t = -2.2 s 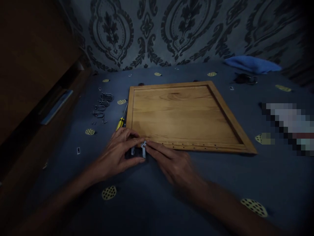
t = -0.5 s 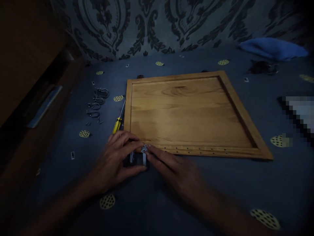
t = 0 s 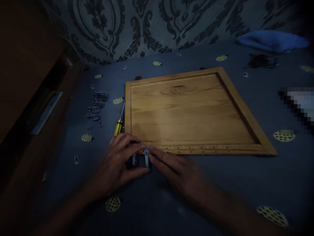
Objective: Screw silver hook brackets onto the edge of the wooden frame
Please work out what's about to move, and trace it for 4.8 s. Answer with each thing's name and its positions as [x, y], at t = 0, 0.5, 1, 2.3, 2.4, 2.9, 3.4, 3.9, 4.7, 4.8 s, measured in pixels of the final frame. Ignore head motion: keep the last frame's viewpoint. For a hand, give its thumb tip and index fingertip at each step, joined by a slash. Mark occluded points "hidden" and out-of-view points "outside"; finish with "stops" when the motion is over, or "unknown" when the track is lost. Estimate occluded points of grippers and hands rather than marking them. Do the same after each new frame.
left hand: [149, 165]/[148, 148] [149, 165]/[147, 148] [149, 166]/[147, 147] [149, 166]/[144, 142] [149, 165]/[145, 144] [148, 165]/[146, 147] stops

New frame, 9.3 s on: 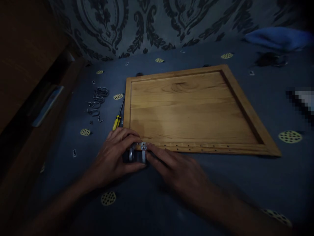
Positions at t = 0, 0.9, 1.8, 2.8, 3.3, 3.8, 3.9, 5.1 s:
left hand: [143, 160]/[143, 144] [143, 160]/[144, 143] [143, 160]/[144, 143] [143, 162]/[143, 143] [144, 161]/[145, 144] [143, 160]/[145, 144] [143, 160]/[145, 144] [94, 117]/[99, 117]
right hand: [161, 163]/[143, 154] [160, 162]/[143, 153] [160, 162]/[143, 153] [162, 162]/[143, 154] [161, 162]/[143, 154] [163, 162]/[143, 153] [163, 162]/[143, 153] [166, 157]/[146, 152]

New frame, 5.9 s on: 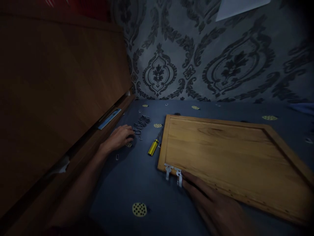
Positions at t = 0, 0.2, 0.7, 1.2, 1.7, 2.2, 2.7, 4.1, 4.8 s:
small silver screw: hidden hidden hidden hidden hidden [171, 161] [181, 169] [183, 169] [181, 172]
left hand: [132, 139]/[134, 139] [133, 140]/[134, 141] [135, 137]/[132, 143] [143, 142]/[143, 145] [160, 156]/[161, 161] [172, 158]/[173, 161] [184, 167]/[183, 171] [183, 168]/[180, 173] [190, 173]/[184, 170]
right hand: [202, 194]/[179, 182] [201, 194]/[179, 182] [200, 193]/[178, 181] [198, 193]/[177, 181] [199, 193]/[177, 180] [197, 193]/[178, 180] [201, 199]/[177, 179] [196, 198]/[176, 178] [193, 192]/[175, 179]

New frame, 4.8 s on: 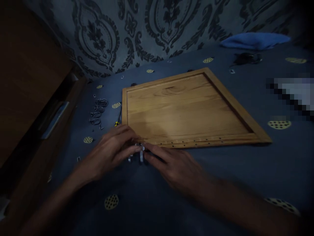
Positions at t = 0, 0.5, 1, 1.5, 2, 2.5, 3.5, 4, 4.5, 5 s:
yellow and black screwdriver: [118, 122] [118, 122] [118, 122] [118, 122] [118, 122] [118, 122] [107, 106] [146, 121] [144, 125] [143, 124]
small silver screw: [143, 145] [143, 145] [143, 145] [143, 145] [143, 145] [143, 145] [138, 147] [135, 149] stops
left hand: [143, 146]/[141, 143] [141, 165]/[143, 147] [140, 162]/[144, 149] [142, 160]/[144, 150] [142, 160]/[144, 150] [142, 162]/[143, 149] [143, 163]/[141, 150] stops
right hand: [155, 158]/[140, 153] [154, 160]/[139, 152] [156, 159]/[140, 152] [157, 160]/[140, 152] [155, 160]/[140, 153] [158, 161]/[140, 156] [106, 112]/[99, 109] [138, 124]/[144, 121] [135, 129]/[139, 126] [136, 128]/[139, 125]

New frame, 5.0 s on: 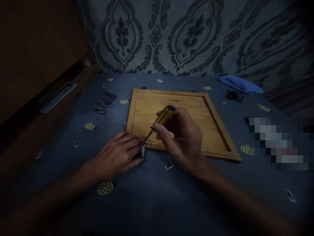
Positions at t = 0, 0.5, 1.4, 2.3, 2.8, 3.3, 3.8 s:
right hand: [154, 123]/[160, 121] [151, 125]/[159, 122] [146, 124]/[152, 129] [146, 126]/[151, 129] [146, 128]/[147, 126] [144, 130]/[145, 126] [148, 120]/[158, 124]

